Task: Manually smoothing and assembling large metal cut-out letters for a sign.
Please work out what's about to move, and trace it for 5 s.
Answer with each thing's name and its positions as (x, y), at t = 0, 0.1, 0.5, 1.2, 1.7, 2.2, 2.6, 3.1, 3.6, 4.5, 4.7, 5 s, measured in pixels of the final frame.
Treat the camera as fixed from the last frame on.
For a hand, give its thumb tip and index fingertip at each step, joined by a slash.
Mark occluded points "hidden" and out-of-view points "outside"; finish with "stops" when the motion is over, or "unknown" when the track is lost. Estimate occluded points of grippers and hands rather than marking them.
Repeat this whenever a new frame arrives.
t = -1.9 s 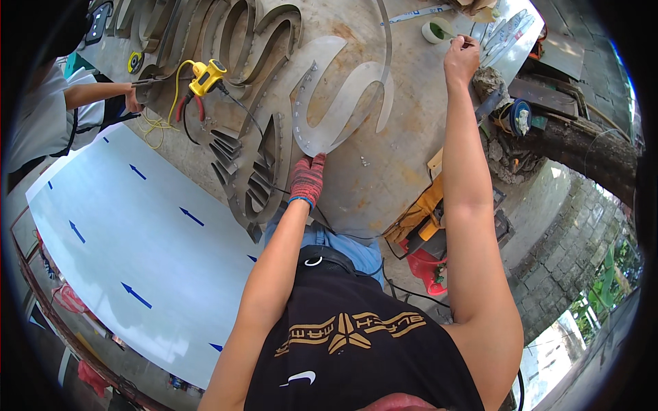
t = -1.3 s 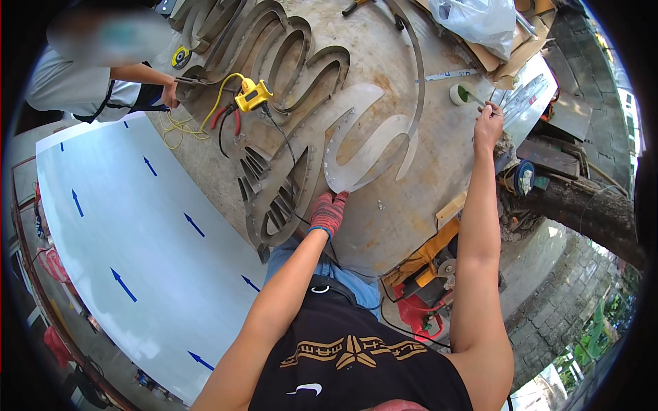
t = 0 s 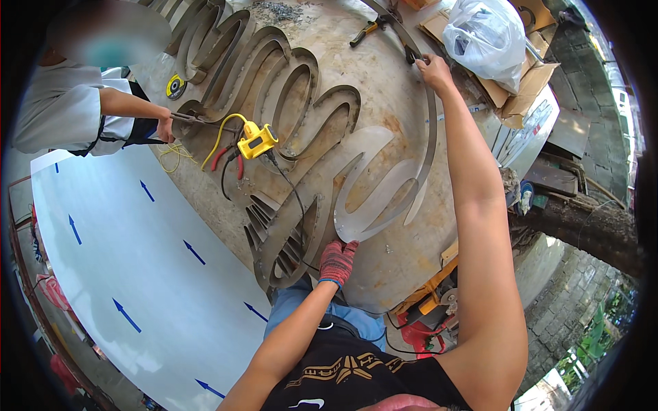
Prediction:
yellow-handled metal snips: (412, 57) (413, 56) (413, 59) (410, 38) (416, 21) (407, 25) (424, 12) (434, 11) (434, 11) hidden hidden hidden
long curved metal strip: (432, 113) (432, 113) (432, 113) (432, 113) (432, 113) (432, 113) (432, 113) (423, 104) (429, 109) (428, 143) stops
right hand: (414, 61)/(422, 56) (416, 63)/(420, 58) (414, 65)/(418, 60) (411, 46)/(416, 45) (423, 29)/(428, 31) (419, 13)/(416, 8) (411, 24)/(417, 12) (418, 58)/(411, 45) (418, 59)/(414, 46) (471, 162)/(470, 154) (476, 175)/(483, 174) (496, 141)/(503, 143)

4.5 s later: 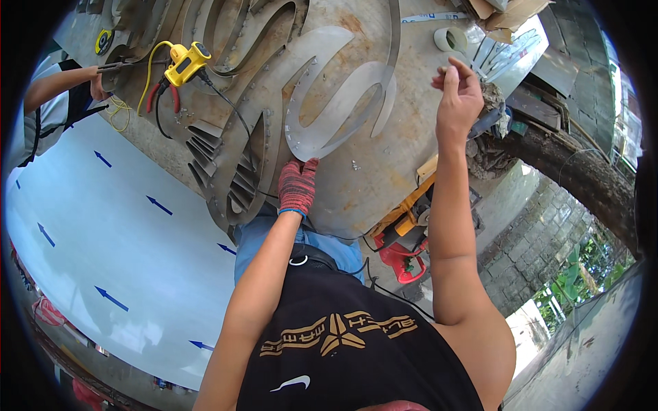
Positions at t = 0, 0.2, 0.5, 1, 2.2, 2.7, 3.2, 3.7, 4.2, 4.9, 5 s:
thin flat metal applicator stick: (456, 46) (456, 46) (456, 46) (466, 46) (315, 143) (319, 140) (316, 143) stops
right hand: (452, 67)/(450, 60) (456, 86)/(463, 86) (478, 54)/(487, 58) (478, 40)/(475, 42) (324, 135)/(321, 131) (327, 130)/(324, 127) (322, 134)/(320, 130) (314, 144)/(312, 139) (317, 139)/(315, 133) stops

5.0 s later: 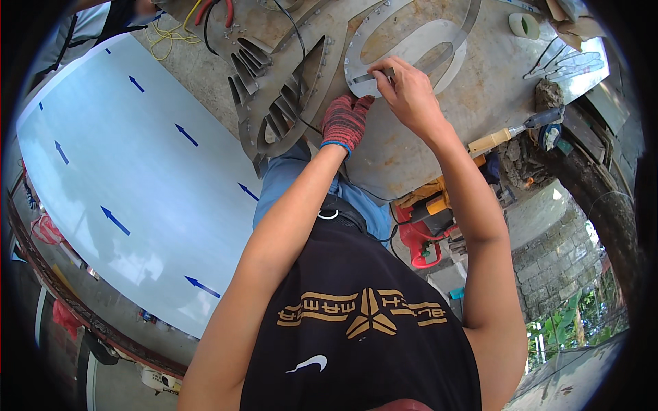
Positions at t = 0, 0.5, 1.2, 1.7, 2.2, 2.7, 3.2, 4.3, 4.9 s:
thin flat metal applicator stick: (370, 76) (553, 53) (533, 39) (553, 60) (506, 44) (375, 71) (376, 72) (372, 75) (539, 45)
right hand: (379, 75)/(375, 68) (565, 60)/(562, 60) (544, 44)/(542, 47) (551, 49)/(547, 48) (520, 48)/(512, 41) (382, 68)/(384, 66) (383, 70)/(383, 66) (381, 74)/(382, 70) (545, 48)/(543, 45)

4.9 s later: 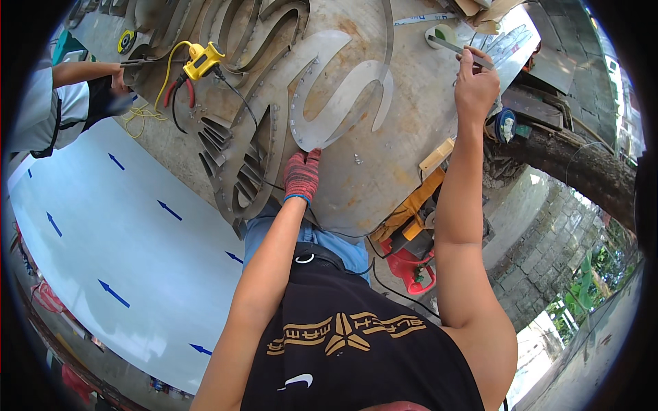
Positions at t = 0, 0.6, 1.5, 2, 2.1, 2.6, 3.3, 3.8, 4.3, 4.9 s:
thin flat metal applicator stick: (459, 50) (442, 44) (442, 44) (442, 44) (442, 44) (442, 44) (442, 44) (442, 44) hidden hidden
large soldering iron with wooden handle: (448, 146) (448, 146) (495, 147) (378, 141) (368, 140) (356, 143) (360, 146) stops
right hand: (462, 50)/(460, 48) (470, 105)/(482, 108) (483, 164)/(488, 158) (423, 143)/(426, 132) (414, 139)/(417, 130) (394, 136)/(408, 134) (395, 144)/(410, 144) (397, 150)/(405, 146) (394, 154)/(403, 149) (387, 154)/(404, 154)

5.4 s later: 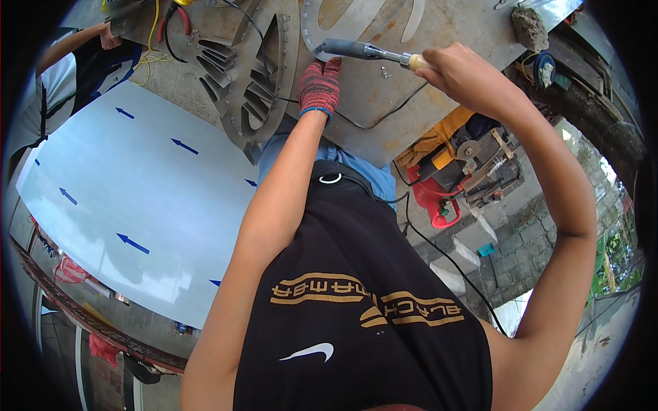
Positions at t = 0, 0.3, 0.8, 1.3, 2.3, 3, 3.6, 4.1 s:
large soldering iron with wooden handle: (390, 55) (390, 56) (391, 53) (390, 51) (391, 49) (389, 50) (401, 45) (501, 53)
right hand: (417, 72)/(432, 69) (418, 70)/(432, 69) (417, 64)/(435, 68) (418, 63)/(434, 62) (423, 59)/(436, 57) (421, 61)/(436, 58) (432, 56)/(451, 60) (492, 85)/(495, 80)

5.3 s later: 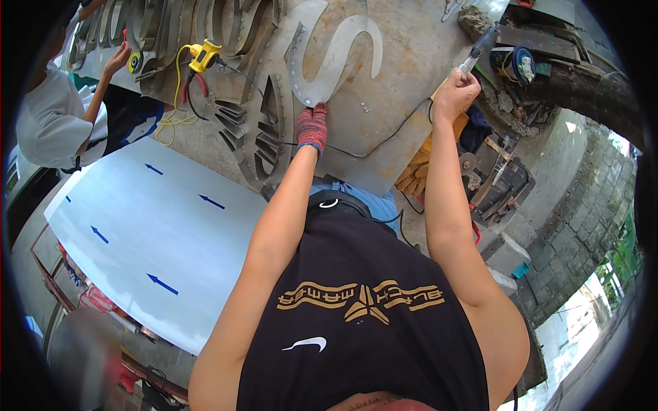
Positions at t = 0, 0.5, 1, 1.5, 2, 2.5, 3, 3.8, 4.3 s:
S-shaped metal letter plate: (334, 60) (333, 59) (327, 74) (327, 81) (332, 73) (334, 61) (339, 63) (315, 79) (314, 77)
long curved metal strip: (365, 8) (356, 54) (347, 69) (348, 72) (352, 66) (353, 56) (358, 65) (363, 61) (340, 91)
left hand: (320, 100)/(321, 110) (326, 98)/(324, 105) (323, 122)/(321, 125) (307, 156)/(306, 152) (265, 130)/(262, 126) (271, 93)/(268, 80) (296, 76)/(307, 67) (340, 77)/(349, 75) (343, 86)/(350, 76)
right hand: (456, 67)/(466, 74) (345, 66)/(371, 46) (351, 61)/(368, 36) (353, 59)/(368, 37) (354, 60)/(366, 42) (347, 65)/(367, 42) (360, 61)/(370, 46) (354, 63)/(351, 46) (328, 101)/(350, 103)

